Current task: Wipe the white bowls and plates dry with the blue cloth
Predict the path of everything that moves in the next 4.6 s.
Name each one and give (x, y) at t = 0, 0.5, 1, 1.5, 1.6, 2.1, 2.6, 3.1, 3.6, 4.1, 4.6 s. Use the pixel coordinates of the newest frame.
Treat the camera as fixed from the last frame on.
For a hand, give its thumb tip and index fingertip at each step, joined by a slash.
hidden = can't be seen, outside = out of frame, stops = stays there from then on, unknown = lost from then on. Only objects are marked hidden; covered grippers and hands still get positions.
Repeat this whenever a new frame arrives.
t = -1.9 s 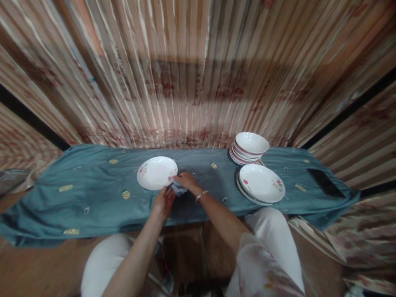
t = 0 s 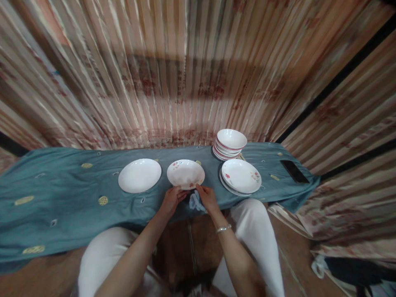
blue cloth: (196, 202) (193, 174) (197, 170) (184, 165) (180, 166) (172, 179) (181, 183) (198, 175) (194, 163) (178, 165) (170, 178)
left hand: (183, 185)/(185, 185) (184, 190)/(182, 186) (183, 190)/(172, 177) (185, 192)/(172, 177) (184, 192)/(172, 177) (183, 192)/(172, 175) (183, 192)/(171, 176) (183, 192)/(169, 174) (184, 192)/(171, 174) (184, 193)/(169, 174) (185, 191)/(163, 173)
right hand: (196, 184)/(198, 196) (195, 176)/(193, 170) (194, 178)/(191, 175) (186, 168)/(185, 160) (183, 169)/(181, 160) (175, 180)/(166, 176) (181, 190)/(177, 190) (199, 182)/(197, 183) (195, 166)/(190, 164) (180, 168)/(173, 165) (174, 181)/(165, 181)

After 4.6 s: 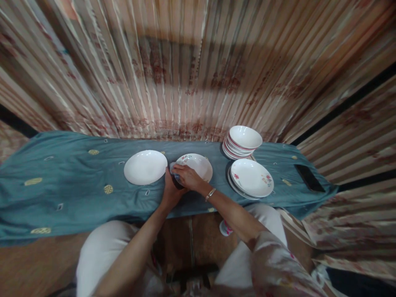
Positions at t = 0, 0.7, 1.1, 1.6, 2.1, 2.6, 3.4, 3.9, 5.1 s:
blue cloth: (175, 172) (191, 179) (203, 169) (198, 160) (205, 173) (188, 180) (184, 165) (196, 168) (182, 167)
left hand: (190, 187)/(168, 166) (190, 187)/(175, 167) stops
right hand: (180, 176)/(170, 175) (198, 185)/(189, 187) (206, 175)/(199, 174) (202, 165)/(195, 163) (207, 181)/(204, 181) (192, 185)/(183, 185) (186, 171)/(181, 166) (199, 176)/(194, 171) (185, 172)/(180, 168)

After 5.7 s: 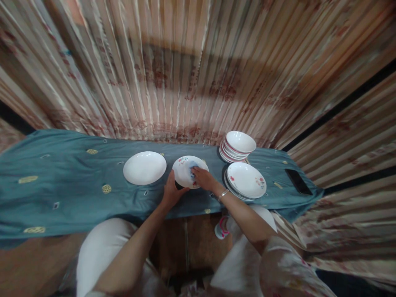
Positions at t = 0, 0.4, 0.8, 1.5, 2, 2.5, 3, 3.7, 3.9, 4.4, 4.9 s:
white plate with floral pattern: (190, 172) (190, 171) (191, 170) (189, 172) (190, 171) (191, 171) (191, 171) (191, 171) (192, 170) (198, 168) (190, 166)
blue cloth: (192, 170) (190, 176) (180, 173) (189, 162) (198, 171) (184, 175) (191, 185) (216, 183) (219, 183) (196, 162) (190, 150)
left hand: (187, 188)/(174, 169) (187, 187)/(175, 169) (187, 187)/(175, 169) (187, 188)/(175, 169) (187, 187)/(175, 169) (186, 190)/(175, 169) (185, 190)/(175, 169) (191, 189)/(197, 186) (193, 186)/(199, 187) (191, 172)/(188, 172) unknown
right hand: (195, 179)/(189, 174) (195, 183)/(188, 180) (186, 183)/(177, 178) (192, 169)/(187, 165) (201, 180)/(194, 179) (186, 184)/(179, 182) (193, 190)/(187, 187) (221, 181)/(217, 179) (223, 181)/(219, 178) (191, 180)/(190, 164) (190, 156)/(189, 146)

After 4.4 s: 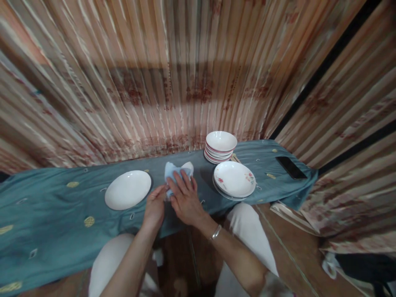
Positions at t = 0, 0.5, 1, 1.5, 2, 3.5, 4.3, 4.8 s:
white plate with floral pattern: (178, 181) (171, 180) (164, 179) (164, 177) (166, 176) (166, 178) (167, 177) (175, 177)
blue cloth: (175, 174) (169, 163) (178, 177) (165, 183) (178, 170) (164, 171) (183, 171) (193, 168)
right hand: (173, 195)/(169, 178) (170, 169)/(168, 159) (176, 182)/(181, 173) (158, 202)/(166, 183) (171, 185)/(177, 169) (166, 165)/(163, 158) (181, 164)/(179, 162) (189, 160)/(185, 161)

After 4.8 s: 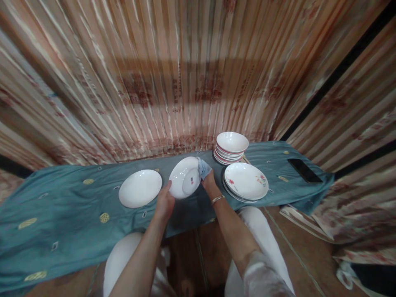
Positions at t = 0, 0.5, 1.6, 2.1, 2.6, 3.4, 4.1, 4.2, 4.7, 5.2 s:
white plate with floral pattern: (185, 177) (188, 179) (177, 183) (175, 183) (177, 182) (181, 181) (183, 183) stops
blue cloth: (203, 168) (197, 166) (172, 175) (191, 173) (192, 177) (195, 183) (181, 185) (182, 183) (192, 178) (185, 186)
right hand: (200, 161)/(195, 161) (197, 158)/(193, 161) (170, 168)/(168, 166) (193, 166)/(185, 167) unknown

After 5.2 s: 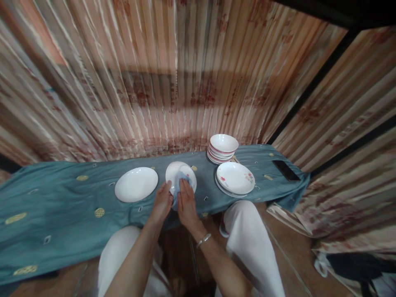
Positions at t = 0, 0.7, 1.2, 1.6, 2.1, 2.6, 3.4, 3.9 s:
white plate with floral pattern: (181, 179) (185, 181) (190, 179) (187, 182) (184, 183) (190, 184) (178, 186) (176, 185)
blue cloth: (181, 181) (184, 165) (186, 160) (195, 176) (198, 174) (194, 169) (164, 174) (184, 169)
left hand: (174, 180)/(173, 182) (184, 184)/(185, 183) (188, 187)/(188, 187) (184, 184)/(185, 186) (175, 191)/(173, 191) (168, 184)/(173, 186) (162, 182)/(162, 182) (162, 180)/(164, 181)
right hand: (178, 194)/(178, 179) (185, 173)/(181, 161) (185, 166)/(180, 162) (196, 163)/(193, 171) (200, 164)/(202, 174) (189, 159)/(195, 168) (162, 188)/(159, 176) (183, 175)/(184, 165)

